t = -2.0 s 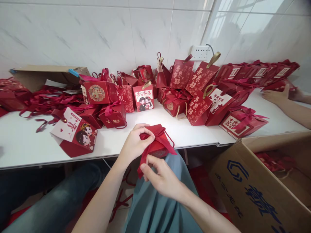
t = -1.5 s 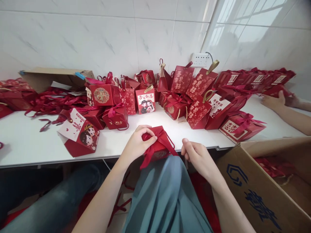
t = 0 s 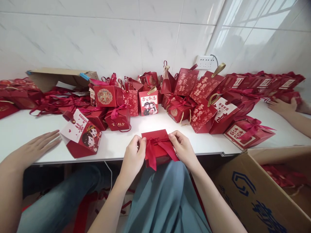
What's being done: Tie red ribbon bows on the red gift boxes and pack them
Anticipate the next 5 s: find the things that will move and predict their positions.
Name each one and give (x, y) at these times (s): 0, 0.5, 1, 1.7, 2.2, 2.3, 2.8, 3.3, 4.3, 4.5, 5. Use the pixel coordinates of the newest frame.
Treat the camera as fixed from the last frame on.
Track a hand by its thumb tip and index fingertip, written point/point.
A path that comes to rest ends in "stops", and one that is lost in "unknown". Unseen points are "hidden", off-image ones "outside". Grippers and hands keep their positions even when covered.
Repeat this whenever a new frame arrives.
left hand: (145, 137)/(143, 148) (146, 138)/(142, 144) (147, 138)/(157, 140) (158, 141)/(156, 141) (160, 152)/(156, 144) (160, 153)/(156, 144) (146, 136)/(143, 135) (145, 138)/(142, 149) (148, 137)/(142, 148) stops
right hand: (169, 133)/(170, 141) (148, 163)/(160, 176) (151, 170)/(153, 189) (174, 138)/(179, 158) (164, 134)/(169, 139) (164, 134)/(170, 138) (165, 135)/(170, 138) (166, 134)/(170, 139) (149, 155)/(147, 155) (143, 162)/(142, 162) (140, 176)/(137, 177)

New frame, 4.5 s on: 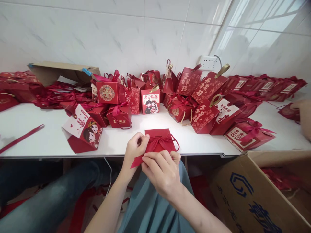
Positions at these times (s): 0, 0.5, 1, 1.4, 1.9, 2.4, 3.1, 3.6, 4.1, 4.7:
red gift box with red ribbon bow: (159, 143) (160, 146) (160, 147) (162, 148) (162, 148) (162, 147) (162, 146) (166, 145) (171, 149) (162, 152)
left hand: (149, 135)/(144, 144) (149, 134)/(144, 144) (155, 139)/(147, 146) (155, 139)/(147, 146) (151, 137)/(146, 146) (151, 135)/(147, 146) (152, 136)/(150, 142) (169, 159)/(173, 160) (174, 167)/(178, 169) (153, 143)/(152, 145)
right hand: (144, 159)/(143, 159) (141, 173)/(138, 174) (175, 135)/(183, 150) (173, 137)/(176, 144) (177, 137)/(177, 144) (173, 137)/(178, 148) (170, 169)/(176, 129) (167, 161)/(185, 130) (172, 164)/(196, 132) (179, 154)/(178, 143)

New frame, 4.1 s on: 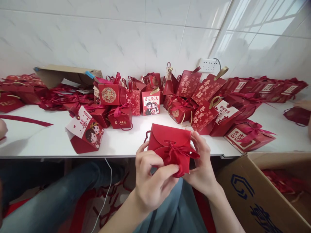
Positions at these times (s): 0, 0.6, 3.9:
red gift box with red ribbon bow: (170, 149) (162, 152) (153, 141)
left hand: (173, 166)/(176, 168) (153, 143)/(151, 145) outside
right hand: (171, 164)/(194, 132) (178, 154)/(177, 143) unknown

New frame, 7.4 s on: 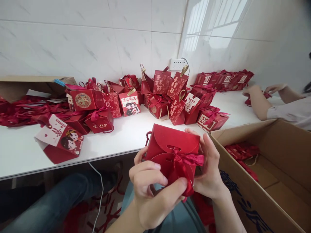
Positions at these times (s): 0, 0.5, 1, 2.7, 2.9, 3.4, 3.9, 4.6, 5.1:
red gift box with red ribbon bow: (173, 155) (238, 146) (281, 156) (268, 174) (279, 164) (251, 135) (234, 146) (219, 148) (206, 140)
left hand: (182, 181)/(181, 185) (185, 147)/(186, 150) (184, 194)/(188, 190) (187, 193)/(188, 191) (186, 193)/(187, 191) (183, 191)/(187, 188) (193, 155)/(195, 164) (206, 143)/(197, 131) (208, 155)/(194, 123)
right hand: (174, 173)/(206, 136) (236, 166)/(281, 139) outside/(293, 156) (272, 174)/(277, 174) (273, 164)/(300, 167) (275, 137)/(254, 138) (258, 158)/(240, 135) (230, 164)/(229, 136) (204, 165)/(218, 130)

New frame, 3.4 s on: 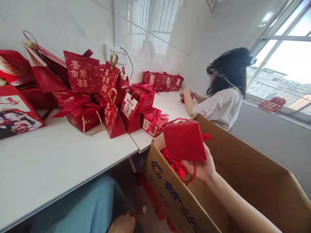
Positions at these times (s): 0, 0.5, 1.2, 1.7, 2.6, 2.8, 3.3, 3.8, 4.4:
red gift box with red ribbon bow: (184, 142) (170, 169) (152, 185) (130, 187) outside outside outside outside outside
left hand: outside/(136, 220) (131, 188)/(136, 198) (132, 190)/(121, 167) (128, 230)/(107, 159) outside outside outside outside outside
right hand: (199, 141)/(187, 144) (191, 187)/(175, 150) (168, 198)/(160, 169) (132, 231)/(146, 164) outside outside outside outside outside

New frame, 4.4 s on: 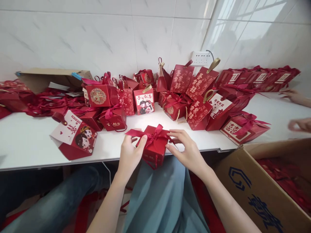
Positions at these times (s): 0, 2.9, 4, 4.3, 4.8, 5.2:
left hand: (145, 136)/(142, 133) (122, 130)/(109, 121) (147, 137)/(142, 145) (148, 137)/(145, 146) (147, 137)/(140, 144) (145, 136)/(139, 143)

